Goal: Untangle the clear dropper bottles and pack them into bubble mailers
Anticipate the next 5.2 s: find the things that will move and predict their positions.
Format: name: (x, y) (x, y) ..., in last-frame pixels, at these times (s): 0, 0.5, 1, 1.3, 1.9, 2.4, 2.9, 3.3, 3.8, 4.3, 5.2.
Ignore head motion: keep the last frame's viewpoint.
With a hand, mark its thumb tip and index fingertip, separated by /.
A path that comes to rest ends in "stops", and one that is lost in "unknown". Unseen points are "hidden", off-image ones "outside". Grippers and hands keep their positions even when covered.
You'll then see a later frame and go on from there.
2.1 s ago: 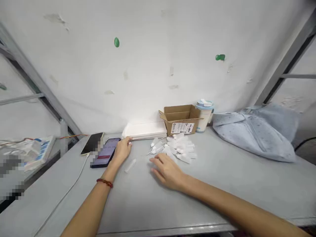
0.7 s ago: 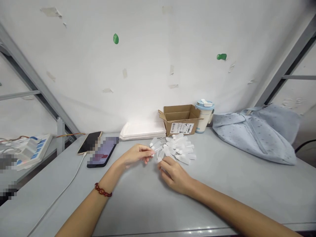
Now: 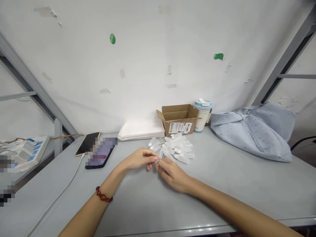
left hand: (160, 159)/(160, 166) (160, 157)/(153, 167) (161, 159)/(158, 167) (161, 158)/(161, 164) (161, 160)/(156, 169) (161, 160)/(160, 165) (161, 160)/(162, 161) (161, 155)/(156, 165) (162, 154)/(155, 167) (162, 151)/(158, 165) (166, 157)/(163, 164)
right hand: (163, 170)/(158, 173) (163, 165)/(161, 167) (162, 159)/(165, 161) (163, 157)/(166, 158) (162, 158)/(166, 159) (162, 158)/(164, 156) (162, 157)/(163, 161) (163, 159)/(163, 157) (164, 159)/(163, 157) (164, 157)/(164, 155) (165, 152)/(167, 157)

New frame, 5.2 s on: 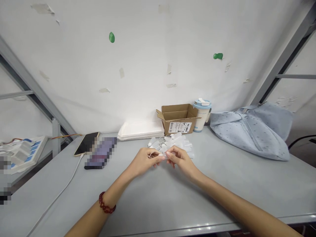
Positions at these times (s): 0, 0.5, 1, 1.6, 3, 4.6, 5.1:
left hand: (166, 157)/(163, 164) (164, 153)/(160, 166) (164, 154)/(157, 164) (165, 156)/(157, 170) (165, 153)/(157, 166) (143, 146)/(143, 151) (153, 151)/(152, 147)
right hand: (166, 152)/(167, 157) (166, 153)/(166, 159) (164, 154)/(164, 157) (165, 153)/(169, 165) (166, 155)/(161, 158) (169, 166)/(171, 173) (169, 158)/(164, 157)

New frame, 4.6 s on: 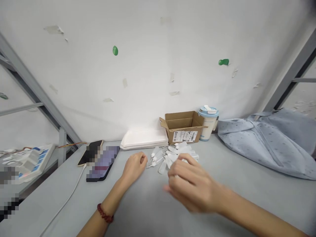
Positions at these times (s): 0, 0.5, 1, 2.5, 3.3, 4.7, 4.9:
clear dropper bottle: hidden hidden hidden hidden (159, 172) (152, 178) (152, 178)
left hand: (146, 157)/(145, 163) (156, 163)/(156, 158) (162, 167)/(164, 164) (153, 163)/(154, 167) (157, 161)/(155, 166) (162, 163)/(161, 169) (162, 163)/(161, 169)
right hand: (173, 189)/(176, 197) (173, 174)/(168, 171) (168, 186)/(161, 172) (168, 183)/(165, 179) (170, 178)/(165, 168) (174, 174)/(169, 167) (174, 174)/(168, 168)

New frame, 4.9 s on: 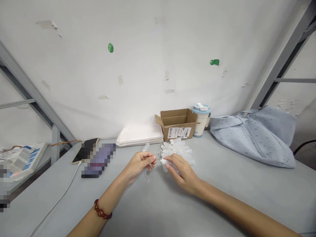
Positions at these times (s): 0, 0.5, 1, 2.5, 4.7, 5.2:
clear dropper bottle: (147, 170) (148, 172) hidden (150, 162) stops
left hand: (157, 157)/(156, 163) (161, 160)/(157, 167) (163, 163)/(159, 169) (129, 148)/(126, 153) (144, 150)/(149, 151) (134, 153)/(139, 148)
right hand: (168, 166)/(163, 161) (168, 168)/(163, 164) (168, 169)/(164, 166) (168, 167)/(164, 156) (144, 151)/(142, 146) (171, 154)/(166, 153)

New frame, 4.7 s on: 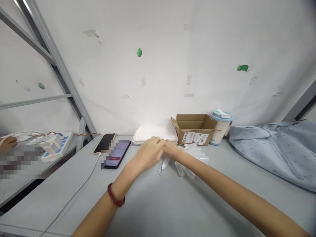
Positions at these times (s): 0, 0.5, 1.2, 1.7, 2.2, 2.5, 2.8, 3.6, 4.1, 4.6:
left hand: (161, 151)/(165, 153) (148, 152)/(152, 148) (174, 165)/(174, 168) (178, 169)/(180, 170) (175, 166)/(179, 169) (175, 167)/(180, 168) (175, 167)/(180, 168) (175, 168)/(179, 170) (175, 169)/(178, 173) (176, 171)/(179, 175)
right hand: (157, 152)/(156, 147) (186, 160)/(181, 157) (196, 162)/(189, 159) (197, 161)/(190, 158) (199, 162)/(190, 159) (198, 162)/(190, 159) (198, 163)/(190, 160) (198, 163)/(189, 161) (197, 167)/(186, 166) (195, 169)/(185, 168)

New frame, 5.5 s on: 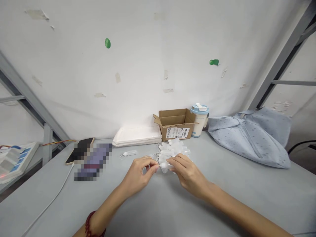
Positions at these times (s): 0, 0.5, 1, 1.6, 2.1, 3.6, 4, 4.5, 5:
clear dropper bottle: hidden (149, 162) (149, 162) (152, 162) (162, 169) (165, 168) (165, 167) (165, 170) (166, 170)
clear dropper bottle: (166, 166) (142, 154) (131, 157) stops
left hand: (158, 165)/(158, 172) (134, 155)/(132, 162) (125, 160)/(116, 167) (146, 170)/(145, 174) (162, 172)/(159, 177) (161, 168)/(160, 174) (161, 170)/(160, 175) (164, 174)/(162, 180) (163, 171)/(162, 177)
right hand: (174, 166)/(166, 163) (168, 170)/(163, 164) (170, 169)/(165, 167) (169, 169)/(165, 167) (169, 169)/(161, 167) (172, 167)/(164, 165) (171, 168)/(164, 166) (171, 173)/(163, 172) (169, 171)/(163, 169)

